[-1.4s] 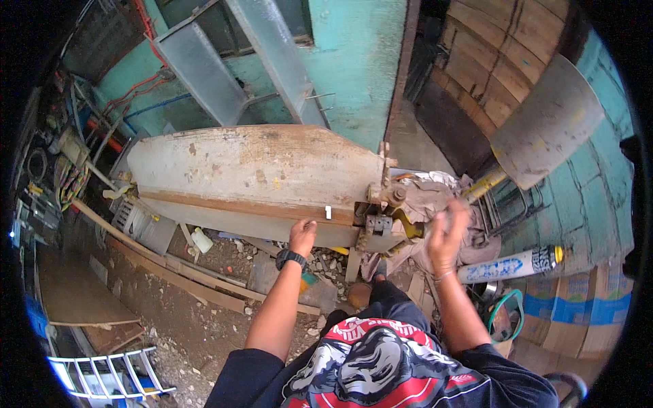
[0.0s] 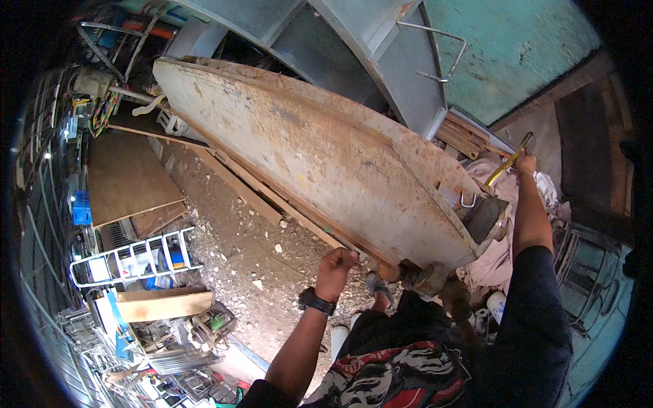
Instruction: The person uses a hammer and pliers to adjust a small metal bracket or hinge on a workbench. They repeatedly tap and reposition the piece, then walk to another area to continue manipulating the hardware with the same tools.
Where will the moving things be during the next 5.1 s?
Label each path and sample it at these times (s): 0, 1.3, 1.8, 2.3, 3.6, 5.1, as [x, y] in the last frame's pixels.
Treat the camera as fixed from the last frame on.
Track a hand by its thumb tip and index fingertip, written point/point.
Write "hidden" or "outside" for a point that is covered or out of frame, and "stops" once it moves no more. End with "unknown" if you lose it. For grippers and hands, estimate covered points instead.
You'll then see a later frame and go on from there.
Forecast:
small bent metal bracket: [353, 255] [233, 324] [205, 331] [191, 325] [116, 241] [100, 170]
small flat metal strip: hidden hidden hidden [187, 299] [116, 235] [97, 167]
yellow bending machine lever: [508, 163] [446, 301] [446, 301] [446, 301] hidden hidden
left hand: [353, 251]/[352, 259] [223, 319]/[230, 322] [199, 327]/[201, 328] [186, 322]/[185, 320] [115, 243]/[114, 239] [99, 172]/[101, 169]
right hand: [523, 147]/[521, 152] [435, 241]/[451, 234] [403, 263]/[413, 255] [194, 299]/[194, 298] [114, 230]/[116, 231] [96, 165]/[99, 165]

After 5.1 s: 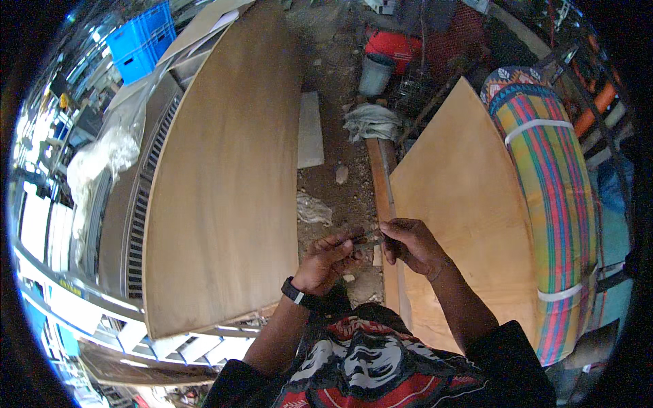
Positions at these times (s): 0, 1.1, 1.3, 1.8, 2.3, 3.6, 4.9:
small bent metal bracket: [357, 243] [345, 58] [340, 43] [329, 20] [328, 8] outside outside
small flat metal strip: [375, 238] [355, 56] [347, 42] [335, 16] [333, 5] outside outside
left hand: [348, 242]/[357, 235] [348, 59]/[345, 54] [342, 45]/[339, 37] [325, 22]/[326, 17] [325, 10]/[325, 6] outside outside
right hand: [384, 230]/[380, 235] [358, 61]/[359, 53] [352, 46]/[353, 38] [334, 20]/[338, 14] [333, 8]/[336, 3] outside outside

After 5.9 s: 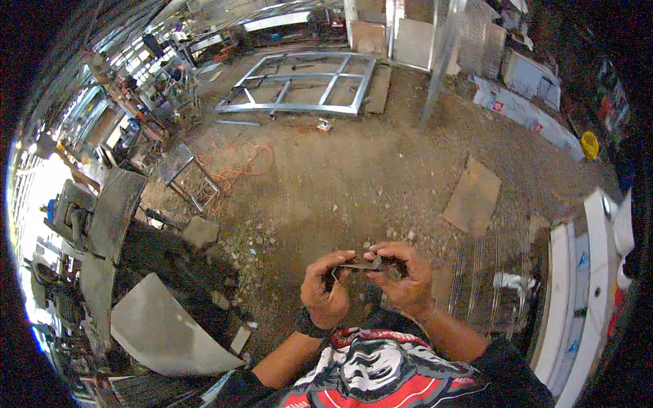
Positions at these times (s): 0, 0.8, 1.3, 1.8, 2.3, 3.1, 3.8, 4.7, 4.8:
small bent metal bracket: [342, 269] [290, 120] [259, 96] [228, 80] [208, 78] [185, 62] [186, 64] [190, 54] [190, 54]
small flat metal strip: [368, 265] [306, 120] [267, 92] [230, 78] [209, 72] [187, 58] [194, 55] [211, 46] [210, 44]
left hand: [346, 267]/[338, 259] [293, 123]/[287, 117] [254, 94]/[260, 97] [226, 80]/[230, 81] [207, 78]/[209, 79] [187, 61]/[187, 60] [186, 65]/[187, 63] [191, 54]/[191, 54] [191, 53]/[192, 53]
right hand: [369, 274]/[379, 253] [305, 126]/[306, 115] [264, 94]/[264, 90] [231, 78]/[225, 77] [208, 73]/[208, 73] [189, 59]/[187, 57] [194, 55]/[194, 55] [210, 46]/[211, 47] [210, 44]/[210, 44]

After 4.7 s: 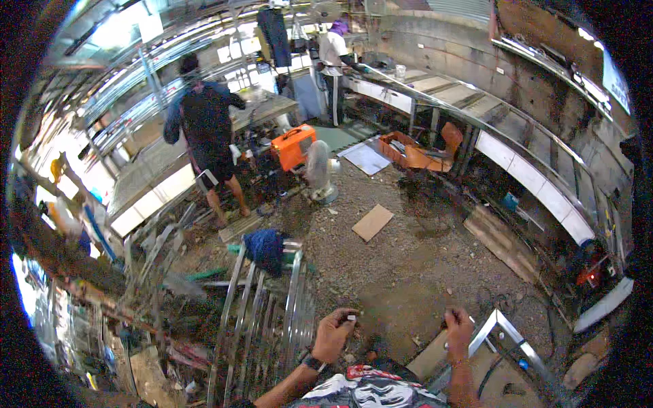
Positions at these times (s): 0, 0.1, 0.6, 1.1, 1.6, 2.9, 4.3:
small bent metal bracket: [351, 318] [352, 309] [363, 213] [372, 130] [351, 110] [291, 75] [271, 85]
small flat metal strip: [450, 315] [452, 304] hidden hidden hidden [307, 92] hidden
left hand: [354, 328]/[357, 321] [357, 309]/[360, 303] [364, 213]/[366, 210] [371, 131]/[373, 128] [353, 109]/[353, 110] [290, 75]/[289, 75] [268, 85]/[266, 86]
right hand: [446, 323]/[447, 321] [451, 297]/[451, 295] [445, 135]/[439, 137] [426, 55]/[423, 58] [384, 75]/[383, 76] [307, 92]/[304, 92] [272, 101]/[265, 101]

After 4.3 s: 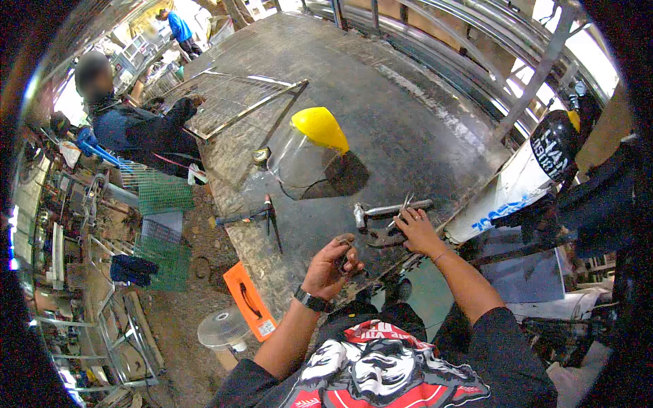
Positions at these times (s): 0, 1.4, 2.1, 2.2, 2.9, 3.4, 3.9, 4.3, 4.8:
small bent metal bracket: [344, 261] [391, 249] [395, 264] [396, 265] [396, 269] [417, 224] [383, 187] [384, 183] [382, 191]
locking pliers: [388, 237] [415, 291] [406, 295] [406, 295] [404, 296] [412, 258] [381, 221] [389, 212] [380, 219]
silver ball-peen hammer: [388, 211] [388, 211] [388, 211] [388, 211] [388, 211] [388, 211] [388, 211] [398, 211] [399, 219]
left hand: [344, 245]/[352, 237] [386, 245]/[388, 236] [389, 268]/[389, 261] [389, 269]/[389, 261] [391, 273]/[390, 267] [388, 287]/[383, 251] [387, 243]/[391, 246] [404, 239]/[400, 245] [392, 251]/[387, 256]
right hand: [407, 237]/[397, 217] [395, 318]/[395, 291] [390, 323]/[387, 300] [391, 320]/[388, 300] [386, 311]/[386, 298] [397, 272]/[401, 256] [394, 239]/[399, 221] [409, 212]/[408, 194] [414, 231]/[416, 221]

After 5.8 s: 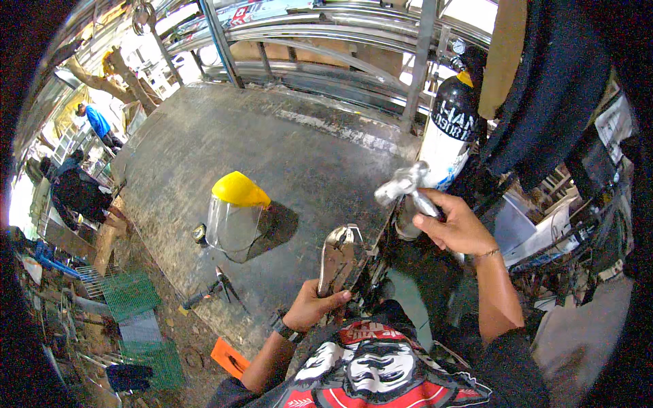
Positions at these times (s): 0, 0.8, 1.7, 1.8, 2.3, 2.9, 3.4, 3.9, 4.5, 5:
small bent metal bracket: [354, 232] [351, 241] [341, 245] [342, 237] [343, 236] [346, 237] [347, 240] [343, 230] [341, 232] [338, 234]
locking pliers: [339, 263] [335, 270] [328, 272] [328, 267] [331, 264] [335, 264] [331, 260] [330, 252] stops
silver ball-peen hammer: [419, 200] [419, 162] [390, 206] [406, 174] [388, 202] [383, 200] [376, 206] [387, 177] [405, 153] [395, 160]
left hand: [348, 295]/[346, 296] [346, 303]/[345, 301] [344, 299]/[340, 306] [344, 297]/[341, 303] [348, 292]/[344, 297] [352, 293]/[348, 299] [350, 286]/[346, 291] [348, 281]/[344, 287] stops
right hand: [414, 222]/[411, 202] [414, 184]/[413, 159] [391, 227]/[387, 203] [400, 197]/[398, 173] [390, 219]/[386, 199] [385, 217]/[378, 197] [381, 223]/[375, 204] [383, 203]/[377, 181] [389, 182]/[390, 159] [389, 179]/[387, 154]

